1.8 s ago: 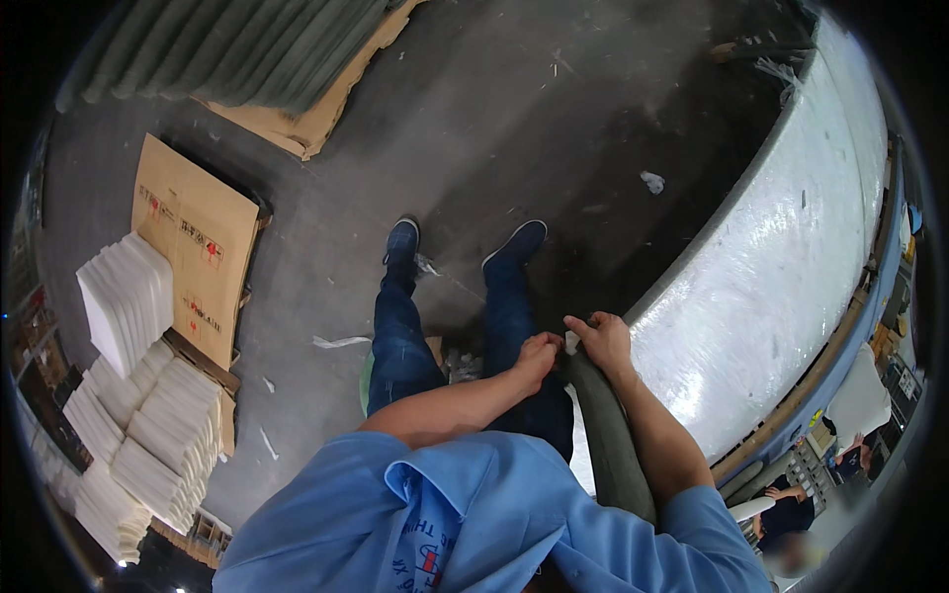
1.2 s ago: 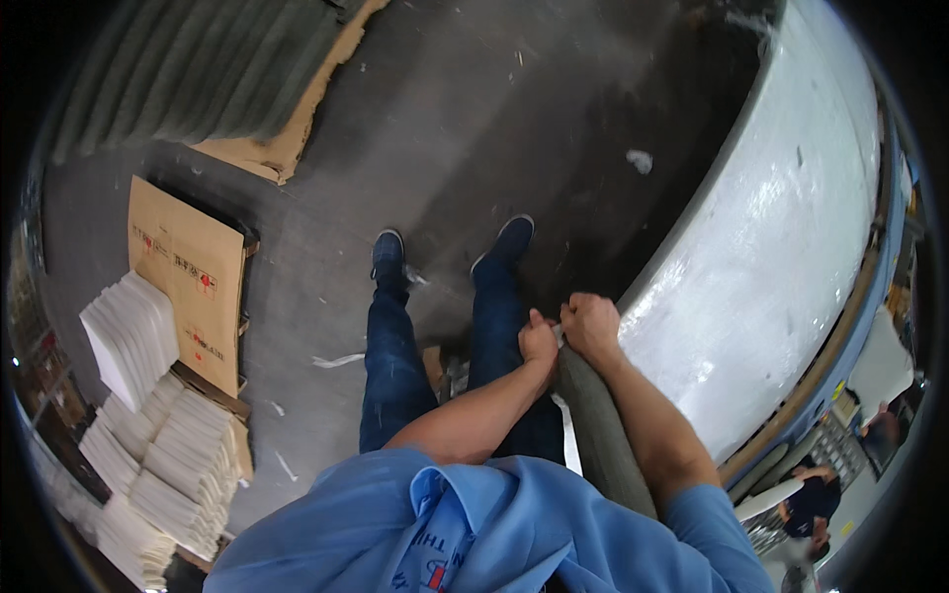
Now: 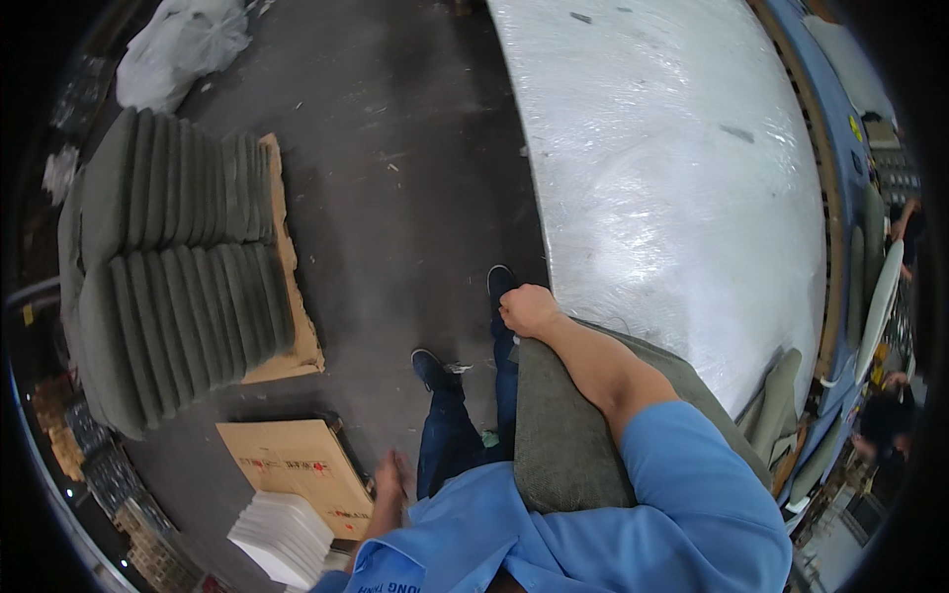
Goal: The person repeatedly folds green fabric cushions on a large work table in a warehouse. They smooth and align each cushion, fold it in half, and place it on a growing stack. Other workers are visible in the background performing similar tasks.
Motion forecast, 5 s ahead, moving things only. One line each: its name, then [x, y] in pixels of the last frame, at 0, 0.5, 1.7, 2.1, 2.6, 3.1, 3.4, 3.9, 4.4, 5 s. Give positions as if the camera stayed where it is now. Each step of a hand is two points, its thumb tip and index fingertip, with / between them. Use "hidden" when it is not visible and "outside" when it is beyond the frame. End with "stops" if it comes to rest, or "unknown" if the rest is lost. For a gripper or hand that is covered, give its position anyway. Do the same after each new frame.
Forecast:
green fabric cushion: [581, 433] [611, 414] [625, 426] [626, 422] [610, 434] [609, 480] [632, 508] [600, 453] [696, 465] [656, 435]
left hand: [389, 451]/[397, 454] [500, 345]/[526, 339] [544, 326]/[548, 338] [539, 319]/[550, 331] [446, 406]/[493, 396] [557, 530]/[573, 482] [554, 516]/[571, 476] [439, 469]/[453, 438] [316, 391]/[317, 370] [397, 473]/[400, 433]
right hand: [504, 309]/[510, 311] [507, 306]/[522, 309] [527, 310]/[533, 311] [521, 298]/[528, 298] [519, 302]/[526, 303] [707, 309]/[716, 298] [737, 551]/[744, 544] [603, 509]/[607, 497] [729, 482]/[764, 466] [661, 458]/[702, 432]

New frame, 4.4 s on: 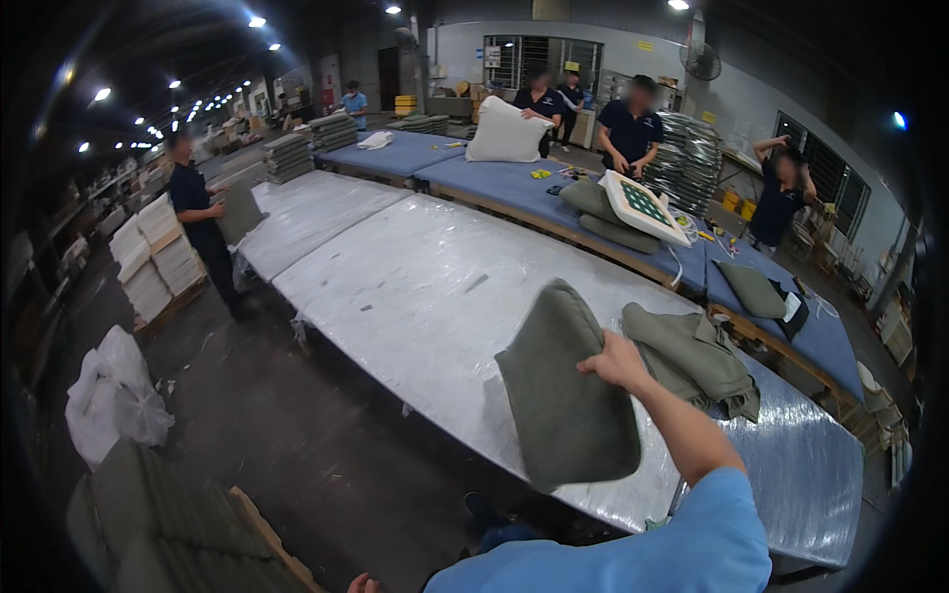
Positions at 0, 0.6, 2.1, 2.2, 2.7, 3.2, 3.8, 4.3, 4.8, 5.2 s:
green fabric cushion: [566, 388] [522, 402] [541, 381] [539, 380] [507, 402] [524, 413] [522, 418] [530, 413] [563, 415] [570, 420]
left hand: [372, 576]/[365, 568] [426, 523]/[411, 500] [481, 438]/[470, 414] [482, 439]/[471, 415] [513, 433]/[494, 406] [485, 469]/[471, 466] [479, 469]/[482, 464] [468, 478]/[480, 464] [481, 479]/[500, 470] [479, 475]/[497, 475]
right hand: [584, 367]/[598, 342] [541, 406]/[532, 375] [504, 423]/[482, 395] [511, 429]/[482, 401] [469, 420]/[460, 423] [481, 439]/[476, 448] [458, 459]/[469, 453] [466, 471]/[469, 456] [471, 466]/[474, 463] [468, 470]/[469, 464]

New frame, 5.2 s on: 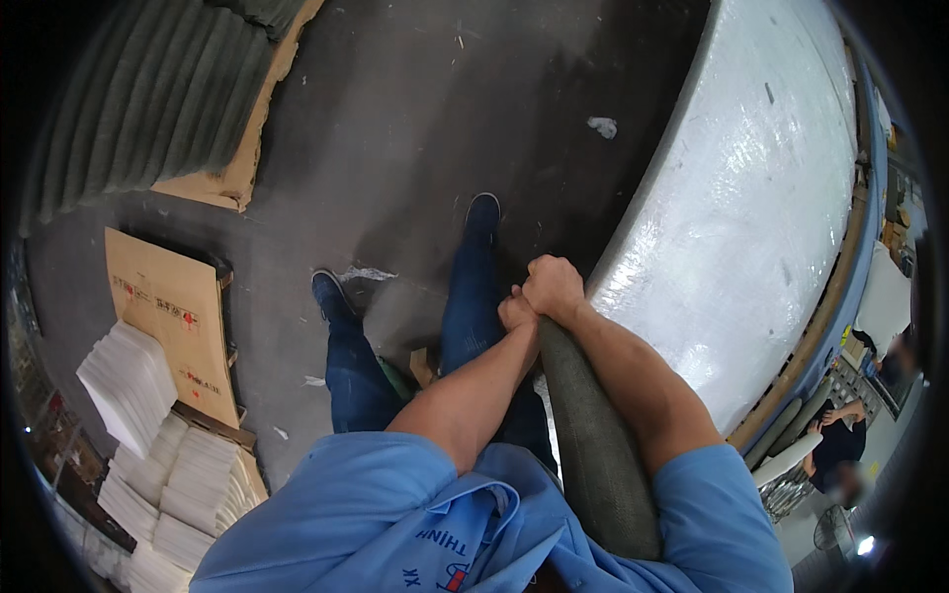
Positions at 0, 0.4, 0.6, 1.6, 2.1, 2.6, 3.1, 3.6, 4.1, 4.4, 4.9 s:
green fabric cushion: [596, 442] [595, 436] [594, 435] [521, 458] [555, 459] [569, 449] [500, 415] [494, 406] [496, 402] [496, 390] [526, 393]
left hand: [516, 278]/[519, 300] [515, 279]/[521, 301] [515, 278]/[520, 300] [503, 280]/[498, 282] [560, 394]/[521, 338] [605, 372]/[602, 322] [595, 334]/[615, 295] [597, 355]/[610, 341] [615, 365]/[616, 356] [611, 356]/[606, 343] [634, 372]/[622, 354]
right hand: [523, 285]/[534, 279] [531, 282]/[533, 281] [531, 282]/[531, 280] [515, 277]/[520, 277] [607, 256]/[607, 260] [600, 498]/[563, 497] [567, 452]/[571, 446] [587, 417]/[587, 412] [590, 402]/[585, 398] [600, 389]/[589, 390] [609, 388]/[600, 392]

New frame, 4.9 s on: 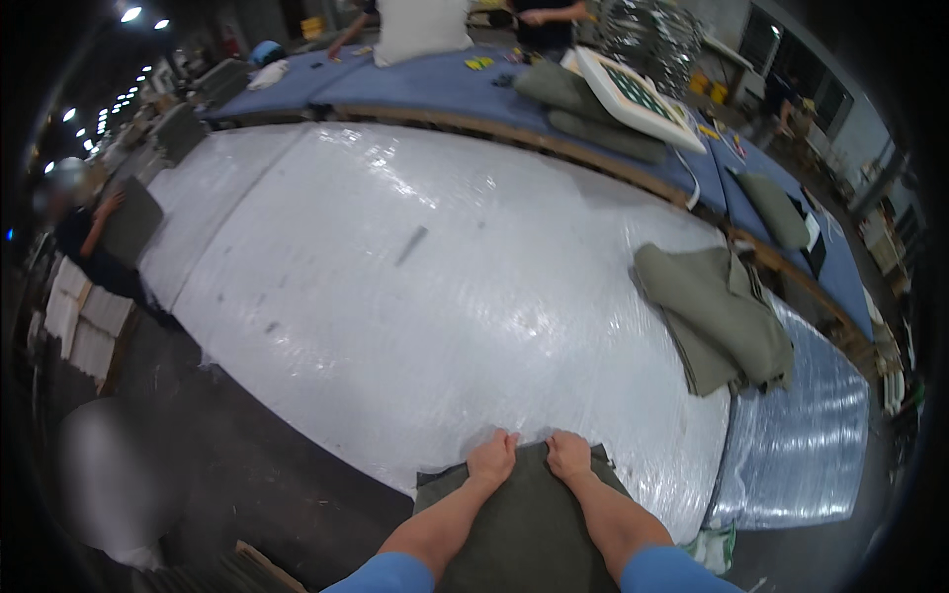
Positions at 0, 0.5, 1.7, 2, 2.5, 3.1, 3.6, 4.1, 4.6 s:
left hand: [516, 432]/[505, 439] [513, 451]/[501, 454] [505, 436]/[498, 442] [504, 437]/[498, 446] [510, 441]/[502, 446] [472, 448]/[466, 453] [473, 445]/[465, 448] [458, 454]/[449, 459] [453, 465]/[448, 448]
right hand: [544, 439]/[551, 443] [529, 460]/[544, 457] [534, 442]/[540, 444] [532, 440]/[539, 445] [531, 434]/[539, 440] [552, 433]/[559, 437] [549, 435]/[559, 435] [574, 438]/[583, 441] [569, 450]/[577, 433]

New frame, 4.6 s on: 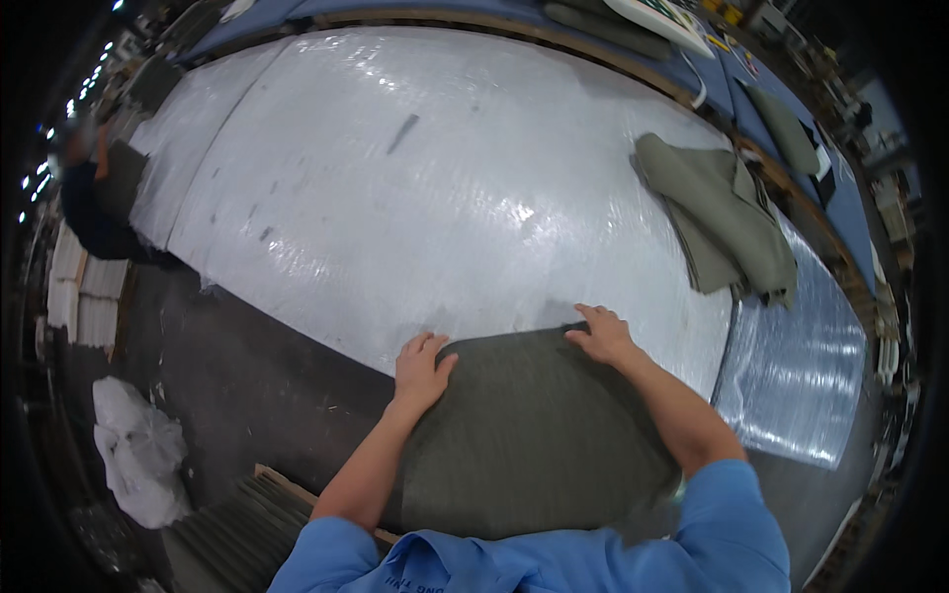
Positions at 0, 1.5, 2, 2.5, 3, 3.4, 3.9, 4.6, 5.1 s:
green fabric cushion: [526, 437] [527, 422] [537, 436] [536, 396] [530, 375] [522, 359] [557, 369] [548, 369] [549, 376]
left hand: [450, 352]/[444, 335] [445, 372]/[436, 364] [417, 471]/[413, 446] [358, 376]/[400, 377] [335, 353]/[382, 355] [322, 348]/[364, 345] [504, 411]/[495, 350] [535, 398]/[503, 335] [591, 409]/[586, 340]
right hand: [567, 336]/[575, 318] [567, 348]/[574, 338] [690, 396]/[663, 384] [718, 319]/[666, 321] [701, 301]/[654, 307] [693, 298]/[649, 302] [705, 317]/[666, 302] [663, 331]/[662, 319] [671, 346]/[663, 344]

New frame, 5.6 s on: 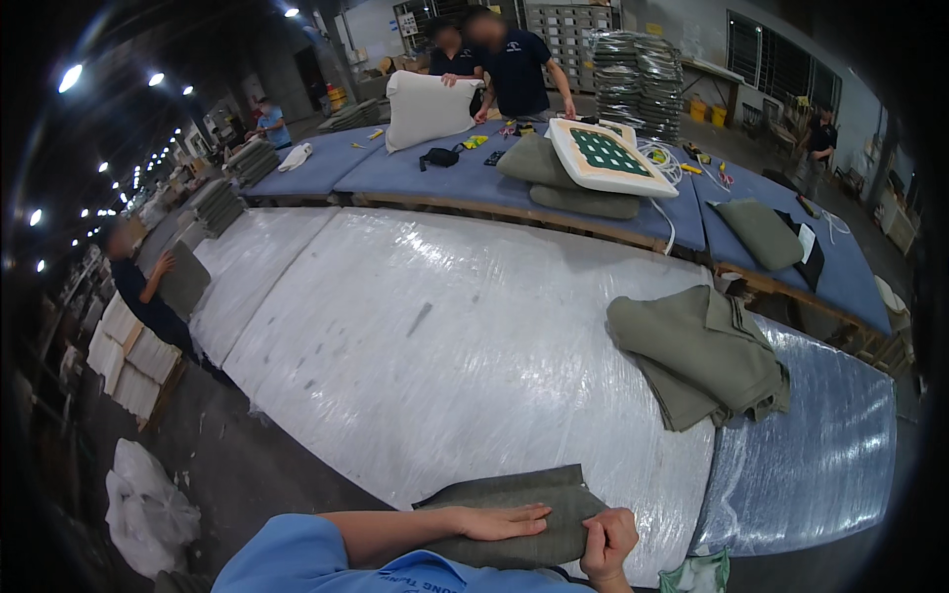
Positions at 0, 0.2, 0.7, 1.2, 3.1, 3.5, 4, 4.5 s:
green fabric cushion: [512, 519] [510, 523] [500, 532] [501, 538] [514, 537] [520, 550] [498, 552] [503, 550]
left hand: [543, 526]/[544, 508] [545, 524]/[546, 507] [548, 516]/[549, 501] [532, 501]/[537, 494] [511, 473]/[505, 481] [513, 473]/[504, 476] [460, 480]/[452, 488] [456, 478]/[447, 485]
right hand: [591, 529]/[588, 518] [597, 532]/[593, 532] [556, 552]/[559, 530] [537, 519]/[547, 498] [535, 461]/[541, 467] [549, 480]/[559, 478] [555, 457]/[563, 465] [548, 452]/[557, 457]

